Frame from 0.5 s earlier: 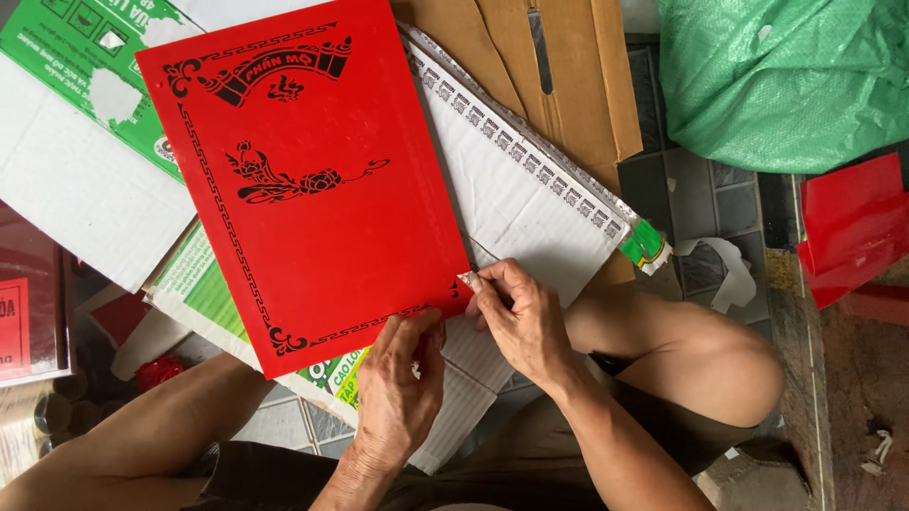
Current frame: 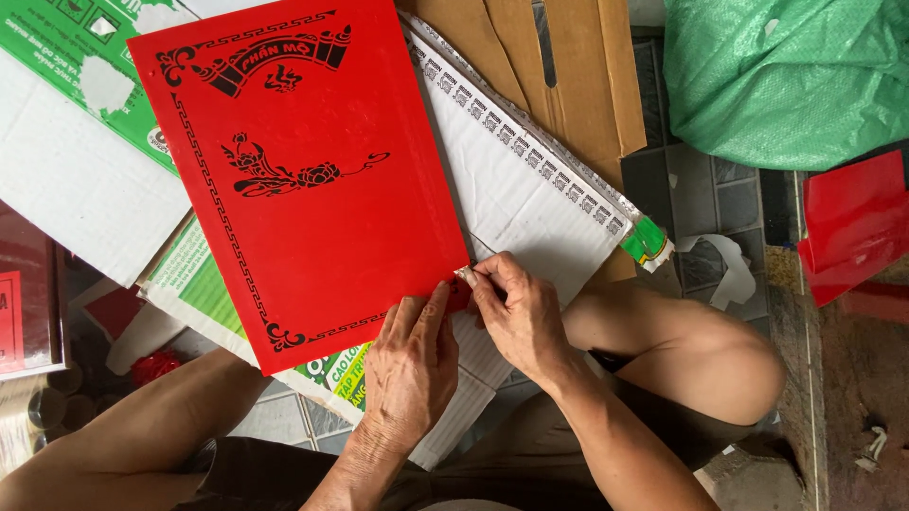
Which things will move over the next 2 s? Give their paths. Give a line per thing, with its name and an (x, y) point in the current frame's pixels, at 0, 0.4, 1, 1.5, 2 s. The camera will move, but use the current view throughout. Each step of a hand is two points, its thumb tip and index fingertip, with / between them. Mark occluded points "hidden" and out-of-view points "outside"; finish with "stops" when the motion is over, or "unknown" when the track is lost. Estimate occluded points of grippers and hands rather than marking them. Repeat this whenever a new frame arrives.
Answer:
small tape-wrapped blade: (466, 275) (467, 267) (454, 277) (462, 295) (482, 287)
left hand: (443, 322)/(442, 280) (445, 317)/(447, 268) (435, 319)/(437, 280) (431, 306)/(428, 300) (438, 311)/(430, 273)
right hand: (470, 275)/(473, 277) (468, 268)/(466, 280) (459, 276)/(451, 289) (464, 293)/(460, 304) (483, 291)/(478, 292)

